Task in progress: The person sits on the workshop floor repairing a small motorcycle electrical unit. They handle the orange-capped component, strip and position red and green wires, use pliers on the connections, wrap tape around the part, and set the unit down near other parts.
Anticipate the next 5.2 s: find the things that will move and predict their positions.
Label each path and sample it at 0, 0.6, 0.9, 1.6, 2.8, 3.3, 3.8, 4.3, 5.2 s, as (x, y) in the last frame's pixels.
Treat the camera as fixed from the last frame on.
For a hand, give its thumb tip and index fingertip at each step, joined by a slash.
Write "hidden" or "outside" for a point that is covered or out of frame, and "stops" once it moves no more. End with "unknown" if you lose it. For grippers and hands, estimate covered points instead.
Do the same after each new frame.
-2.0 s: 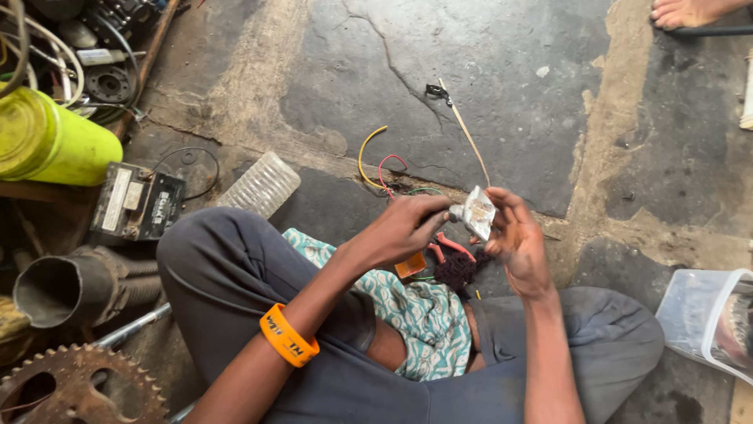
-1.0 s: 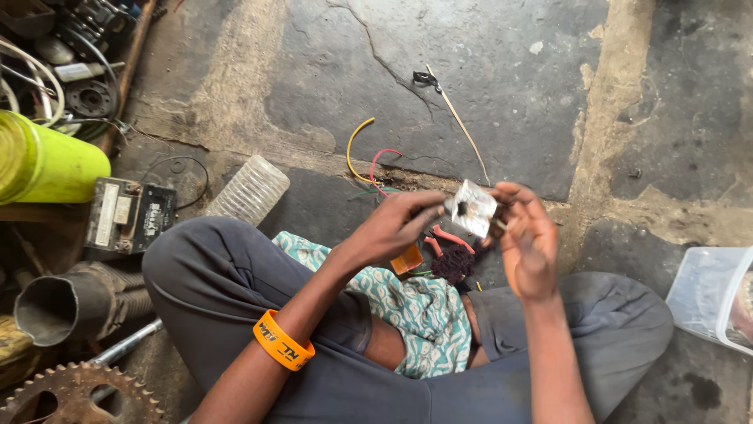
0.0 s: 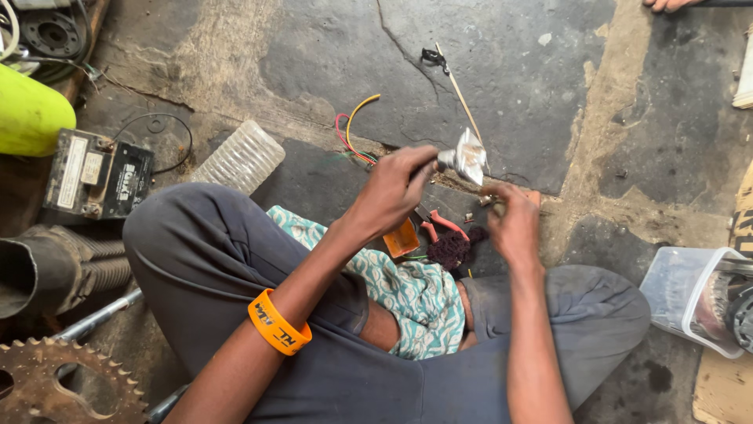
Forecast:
silver lamp reflector with red and green wires: (467, 157) (475, 188) (468, 203) (470, 210) (470, 205) (474, 199) (467, 200) (473, 211) (472, 216)
small light bulb with metal base: (487, 200) (516, 195) (486, 207) (480, 212) hidden hidden hidden (488, 217) hidden
left hand: (436, 165)/(436, 156) (446, 188)/(456, 174) (447, 203)/(446, 201) (447, 210)/(447, 210) (450, 204)/(457, 206) (455, 205)/(455, 187) (452, 201)/(467, 193) (453, 212)/(471, 201) (454, 218)/(470, 205)
right hand: (494, 210)/(483, 188) (515, 208)/(526, 191) (488, 220)/(498, 199) (483, 224)/(486, 207) (478, 219)/(481, 200) (477, 209)/(482, 191) (478, 219)/(484, 201) (492, 231)/(503, 209) (487, 232)/(495, 216)

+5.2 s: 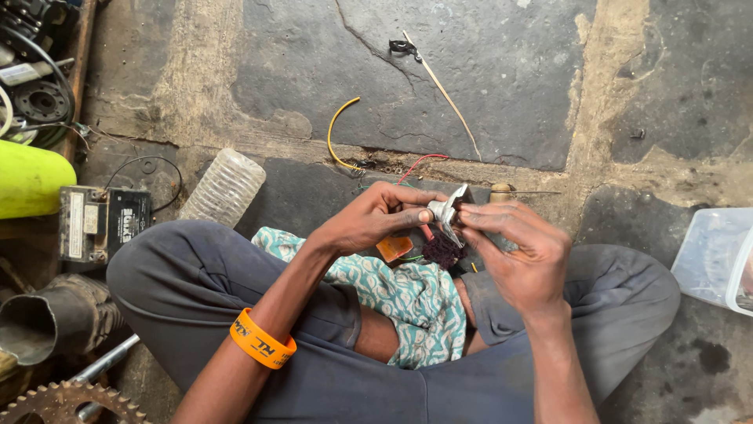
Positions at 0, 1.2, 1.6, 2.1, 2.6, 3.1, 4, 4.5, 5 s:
silver lamp reflector with red and green wires: (449, 214) (455, 199) (457, 192) (470, 183) (459, 197) (457, 206) (478, 175) (483, 175) (455, 181)
left hand: (430, 219)/(451, 201) (426, 211)/(448, 191) (423, 198)/(432, 198) (420, 191)/(426, 184) (427, 199)/(431, 185) (424, 200)/(431, 188) (425, 195)/(426, 189) (423, 195)/(422, 171) (431, 207)/(433, 194)
right hand: (465, 231)/(469, 214) (446, 221)/(472, 168) (452, 217)/(471, 169) (463, 207)/(480, 163) (450, 221)/(471, 173) (451, 227)/(465, 180) (500, 175)/(490, 159) (509, 167)/(476, 171) (480, 176)/(457, 179)

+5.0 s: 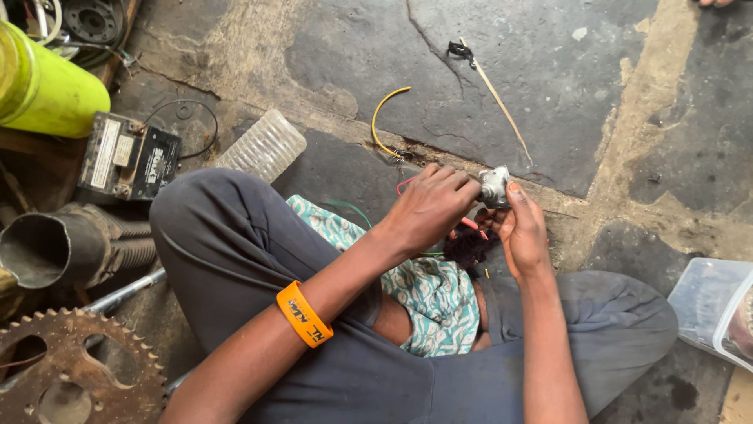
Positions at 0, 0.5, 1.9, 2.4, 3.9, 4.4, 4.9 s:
silver lamp reflector with red and green wires: (493, 186) (487, 185) (487, 195) (488, 188) (497, 188) (482, 187) (470, 189)
left hand: (467, 206)/(471, 194) (467, 201)/(461, 193) (473, 210)/(466, 205) (471, 207)/(468, 214) (448, 190)/(445, 184) (415, 199)/(418, 196) (437, 192)/(440, 158)
right hand: (516, 186)/(491, 185) (504, 189)/(492, 180) (502, 190)/(478, 199) (492, 190)/(474, 183) (490, 184)/(484, 188) (481, 191)/(480, 187) (525, 197)/(528, 183)

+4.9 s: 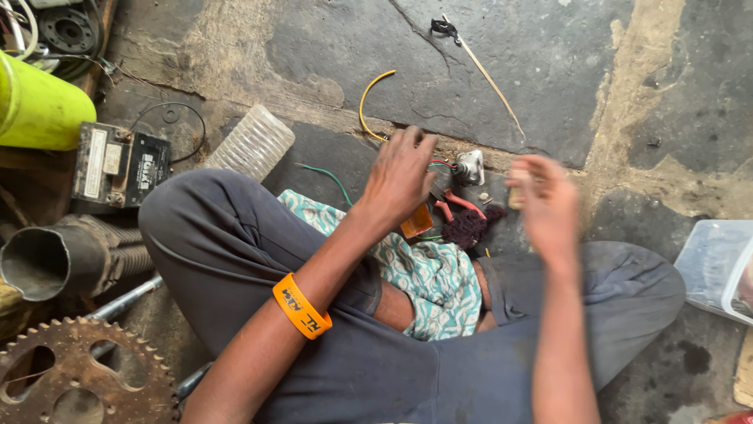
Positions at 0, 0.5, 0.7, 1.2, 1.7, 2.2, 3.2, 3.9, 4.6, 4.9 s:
orange indicator lens cover: (416, 221) (416, 221) (416, 221) (416, 221) (416, 221) (416, 221) (416, 221) (413, 208) (444, 199) (447, 199)
dark maroon yarn rag: (466, 227) (466, 227) (466, 227) (466, 227) (466, 227) (466, 227) (466, 227) (472, 244) (478, 235) (477, 233)
left hand: (430, 175)/(431, 140) (477, 184)/(472, 163) (493, 309)/(491, 264) (487, 283)/(489, 278) (430, 140)/(432, 129) (457, 172)/(454, 143) (418, 182)/(417, 180) (406, 184)/(408, 180) (437, 182)/(436, 178) (440, 180)/(440, 176)
right hand: (520, 173)/(522, 158) (628, 278)/(670, 267) (638, 266)/(657, 256) (671, 269)/(684, 269) (510, 182)/(524, 159) (472, 175)/(483, 149) (456, 197)/(452, 186) (480, 243)/(475, 233) (473, 208)/(474, 193) (469, 208)/(471, 191)

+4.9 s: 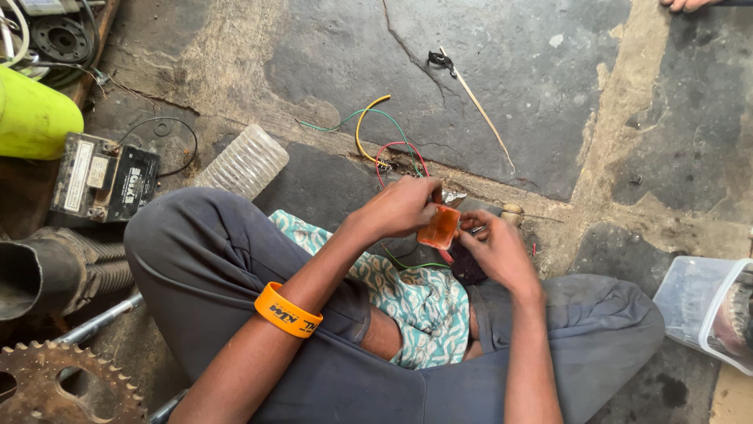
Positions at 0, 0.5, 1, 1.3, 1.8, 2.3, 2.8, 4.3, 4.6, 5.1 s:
orange indicator lens cover: (439, 227) (445, 178) (444, 181) (434, 191) (439, 192) (445, 194) (452, 195) (440, 159) (438, 188) (449, 196)
dark maroon yarn rag: (467, 261) (467, 259) (469, 263) (521, 194) (437, 204) (458, 217) (489, 226) (527, 255) (598, 210) (435, 208)
left hand: (432, 208)/(432, 202) (454, 174)/(452, 172) (447, 155)/(453, 165) (442, 168)/(439, 178) (445, 172)/(440, 171) (470, 202)/(452, 174) (464, 168)/(466, 172) (456, 157)/(454, 141) (443, 147)/(449, 188) (446, 157)/(443, 195)
right hand: (459, 235)/(462, 218) (464, 269)/(469, 242) (474, 268)/(475, 246) (525, 209)/(544, 190) (425, 225)/(442, 197) (439, 224)/(445, 199) (507, 220)/(490, 201) (553, 240)/(544, 226) (602, 215)/(596, 205) (446, 223)/(446, 187)

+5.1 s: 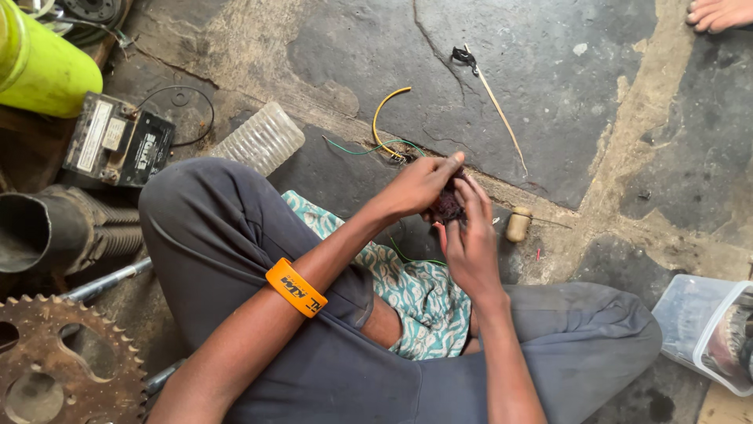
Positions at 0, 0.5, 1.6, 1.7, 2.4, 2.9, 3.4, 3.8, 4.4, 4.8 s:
orange indicator lens cover: (463, 190) (474, 198) (484, 182) (478, 186) (455, 171) (462, 200) (469, 228) hidden hidden hidden
dark maroon yarn rag: (448, 201) hidden (538, 203) (541, 199) (535, 220) (529, 214) (524, 208) hidden hidden hidden
left hand: (462, 153)/(454, 191) (481, 224)/(494, 178) (486, 171)/(497, 175) (490, 198)/(499, 183) (452, 156)/(478, 150) (461, 172)/(471, 183) (470, 186)/(490, 226) (444, 159)/(451, 178) (424, 146)/(431, 183) (423, 144)/(428, 182)
right hand: (456, 218)/(459, 182) (475, 215)/(472, 218) (563, 202)/(556, 187) (570, 202)/(560, 186) (541, 215)/(541, 194) (468, 199)/(477, 162) (545, 194)/(533, 179) (449, 197)/(455, 167) (435, 198)/(438, 169) (434, 224)/(436, 180)

